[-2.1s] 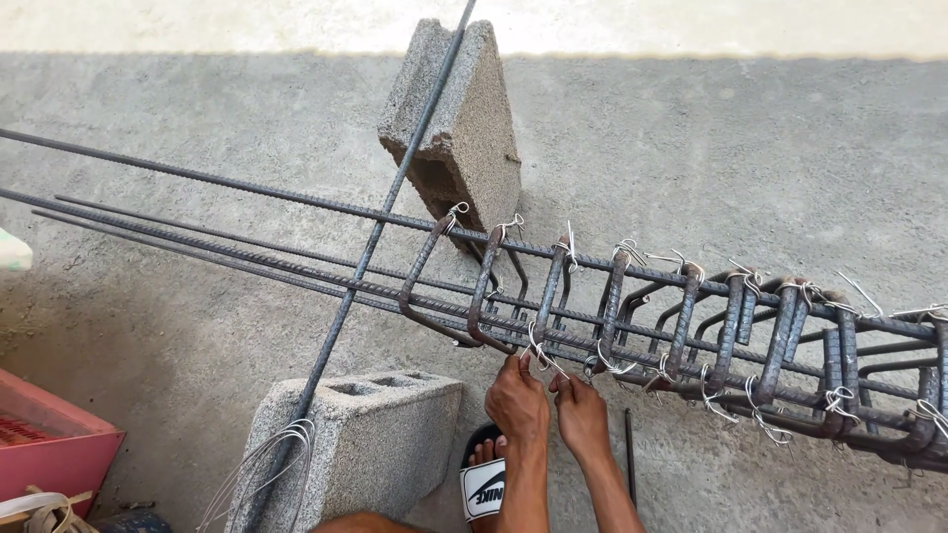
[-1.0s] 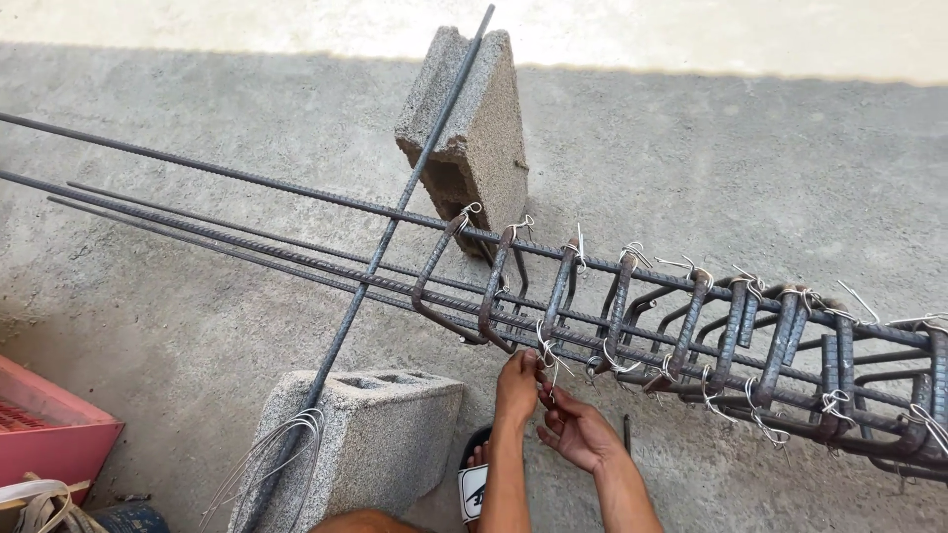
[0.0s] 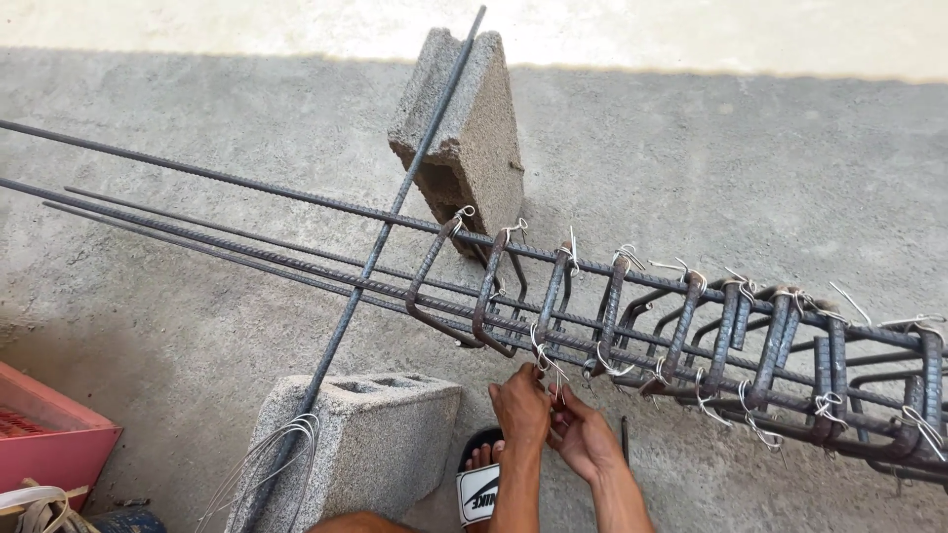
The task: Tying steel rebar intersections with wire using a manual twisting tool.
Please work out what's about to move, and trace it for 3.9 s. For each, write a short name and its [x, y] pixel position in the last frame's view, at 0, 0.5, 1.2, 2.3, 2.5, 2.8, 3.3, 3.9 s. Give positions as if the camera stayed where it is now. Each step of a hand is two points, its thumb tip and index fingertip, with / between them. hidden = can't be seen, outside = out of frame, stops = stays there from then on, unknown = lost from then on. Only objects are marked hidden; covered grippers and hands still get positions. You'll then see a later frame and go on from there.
steel wire-twisting hook tool: [624, 441] [624, 441] [624, 441] [624, 441] [629, 480] [615, 491] [646, 532] outside
piece of silver tie wire: [555, 379] [546, 366] [548, 363] [537, 363] [542, 357] [543, 357] [549, 366] [553, 367]
left hand: [541, 389]/[543, 376] [546, 375]/[549, 386] [560, 376]/[542, 357] [528, 367]/[536, 367] [536, 364]/[537, 364] [542, 367]/[539, 361] stops
right hand: [569, 387]/[552, 388] [544, 384]/[540, 379] [555, 375]/[548, 370] [599, 454]/[611, 455] [619, 514]/[640, 516] [615, 526]/[623, 529] [618, 484]/[590, 478] [601, 477]/[576, 477]

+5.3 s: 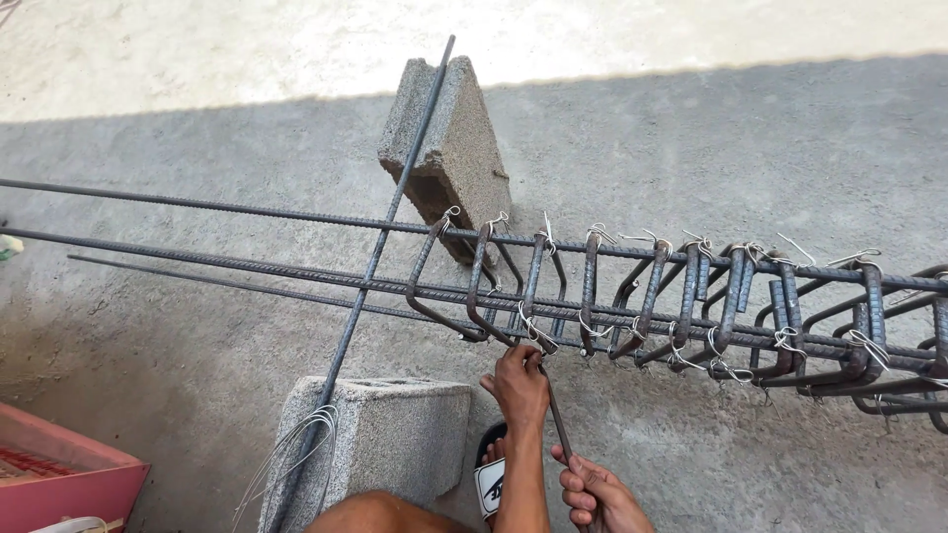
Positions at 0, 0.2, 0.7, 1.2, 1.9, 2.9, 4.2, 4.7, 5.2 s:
steel wire-twisting hook tool: [561, 432] [561, 436] [557, 435] [558, 430] [566, 433] [550, 433] [568, 484] hidden hidden
piece of silver tie wire: [538, 351] [544, 354] [541, 355] [545, 358] [544, 357] [545, 354] [546, 358] [557, 349] [556, 349]
left hand: [538, 356]/[541, 356] [544, 362]/[544, 363] [531, 362]/[541, 357] [533, 368]/[541, 369] [536, 364]/[544, 368] [534, 375]/[541, 379] [557, 370]/[551, 377] [569, 372]/[557, 359] [568, 367]/[566, 362]
right hand: [579, 459]/[554, 449] [574, 461]/[556, 443] [574, 468]/[557, 448] [574, 464]/[548, 438] [590, 468]/[559, 445] [536, 475]/[553, 479] [582, 505]/[556, 466] unknown

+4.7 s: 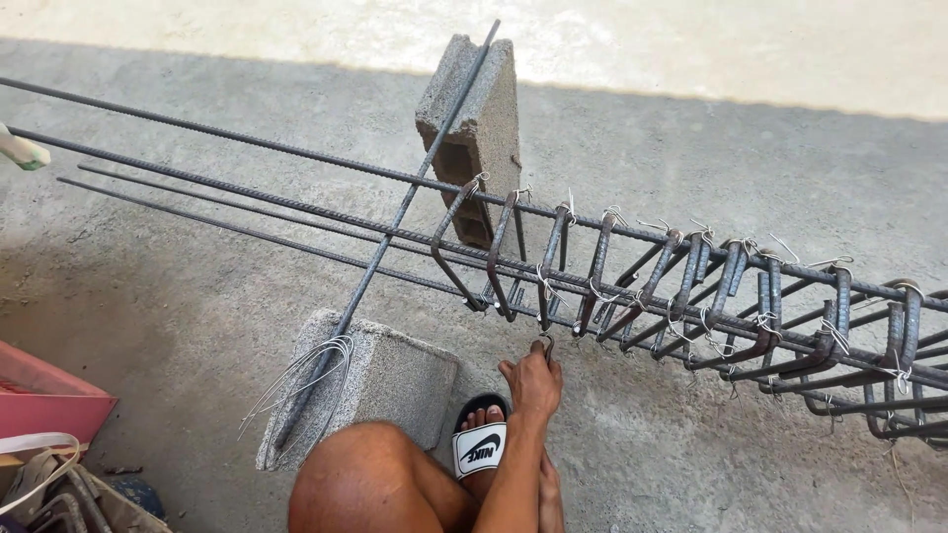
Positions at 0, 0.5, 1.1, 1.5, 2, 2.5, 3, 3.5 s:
steel wire-twisting hook tool: hidden hidden [565, 425] [580, 421] [579, 434] [600, 407] [576, 429] [572, 411]
left hand: [553, 362]/[544, 349] [554, 356]/[553, 351] [558, 351]/[559, 344] [561, 347]/[562, 344] [551, 349]/[562, 359] [558, 340]/[576, 356] [557, 347]/[545, 340] [554, 339]/[553, 335]

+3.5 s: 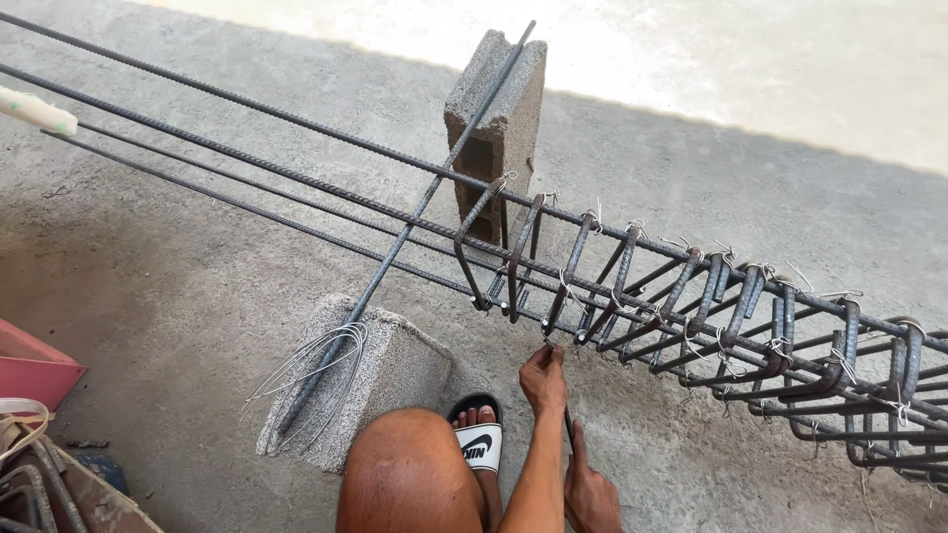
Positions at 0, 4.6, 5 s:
steel wire-twisting hook tool: [569, 426] [587, 457] [587, 457]
piece of silver tie wire: hidden [364, 333] [320, 300]
left hand: [560, 352]/[559, 348] [358, 334]/[360, 329] [279, 303]/[275, 293]

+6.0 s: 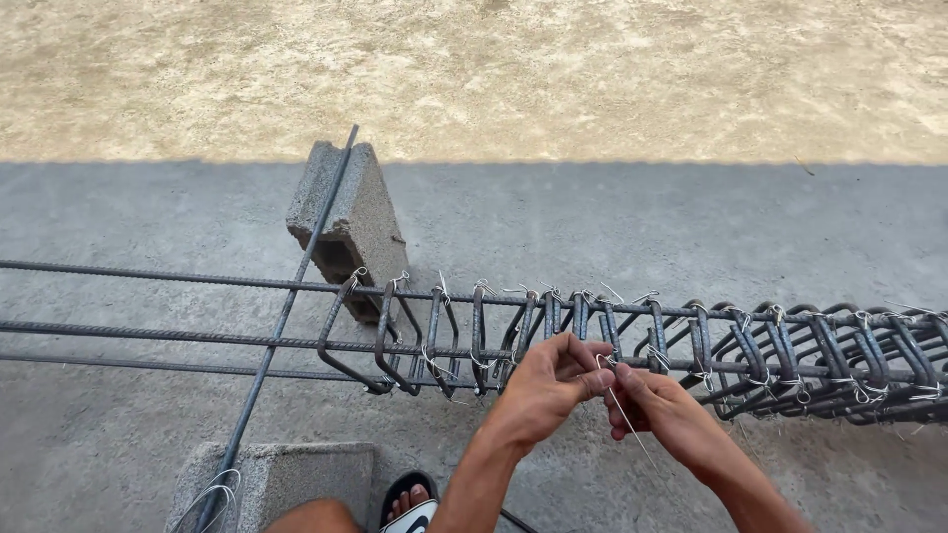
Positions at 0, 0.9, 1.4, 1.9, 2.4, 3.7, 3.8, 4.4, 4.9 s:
piece of silver tie wire: [619, 406] [614, 391] [612, 406] [579, 386] [565, 391] [555, 410] [556, 411] [567, 417] [555, 393]
left hand: [608, 384]/[591, 378] [595, 360]/[597, 368] [607, 386]/[611, 382] [575, 372]/[588, 362] [561, 373]/[574, 360] [539, 350]/[553, 361] [540, 351]/[554, 368] [547, 346]/[565, 357] [552, 359]/[565, 372]
right hand: [625, 363]/[614, 412] [604, 411]/[587, 413] [596, 450]/[588, 431] [592, 393]/[584, 434] [577, 396]/[564, 428] [564, 448]/[562, 481] [563, 449]/[565, 484] [566, 460]/[556, 482] [573, 468]/[562, 481]

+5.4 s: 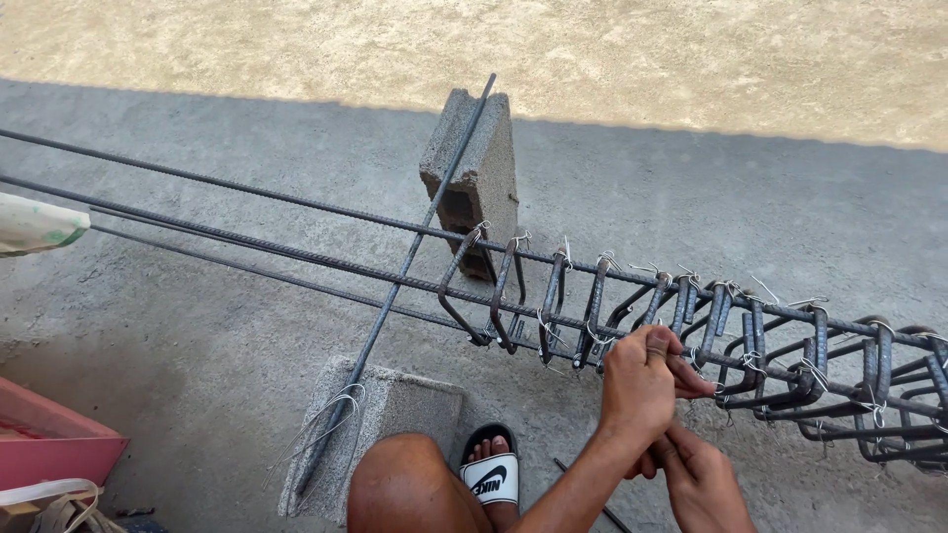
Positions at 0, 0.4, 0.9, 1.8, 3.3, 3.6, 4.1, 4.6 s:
piece of silver tie wire: [662, 388] [575, 389] [509, 343] [492, 305] [489, 309] [488, 314] [488, 319] [505, 312]
left hand: [663, 331]/[682, 357] [525, 261]/[522, 287] [478, 275]/[478, 292] [471, 261]/[474, 263] [486, 314]/[473, 328] [480, 318]/[479, 346] [492, 322]/[490, 347] [508, 315]/[487, 319]
right hand: [666, 445]/[645, 459] [613, 440]/[591, 448] [521, 355]/[504, 373] [508, 322]/[494, 336] [506, 335]/[488, 345] [502, 340]/[489, 365] [495, 332]/[481, 360] [483, 332]/[478, 333]

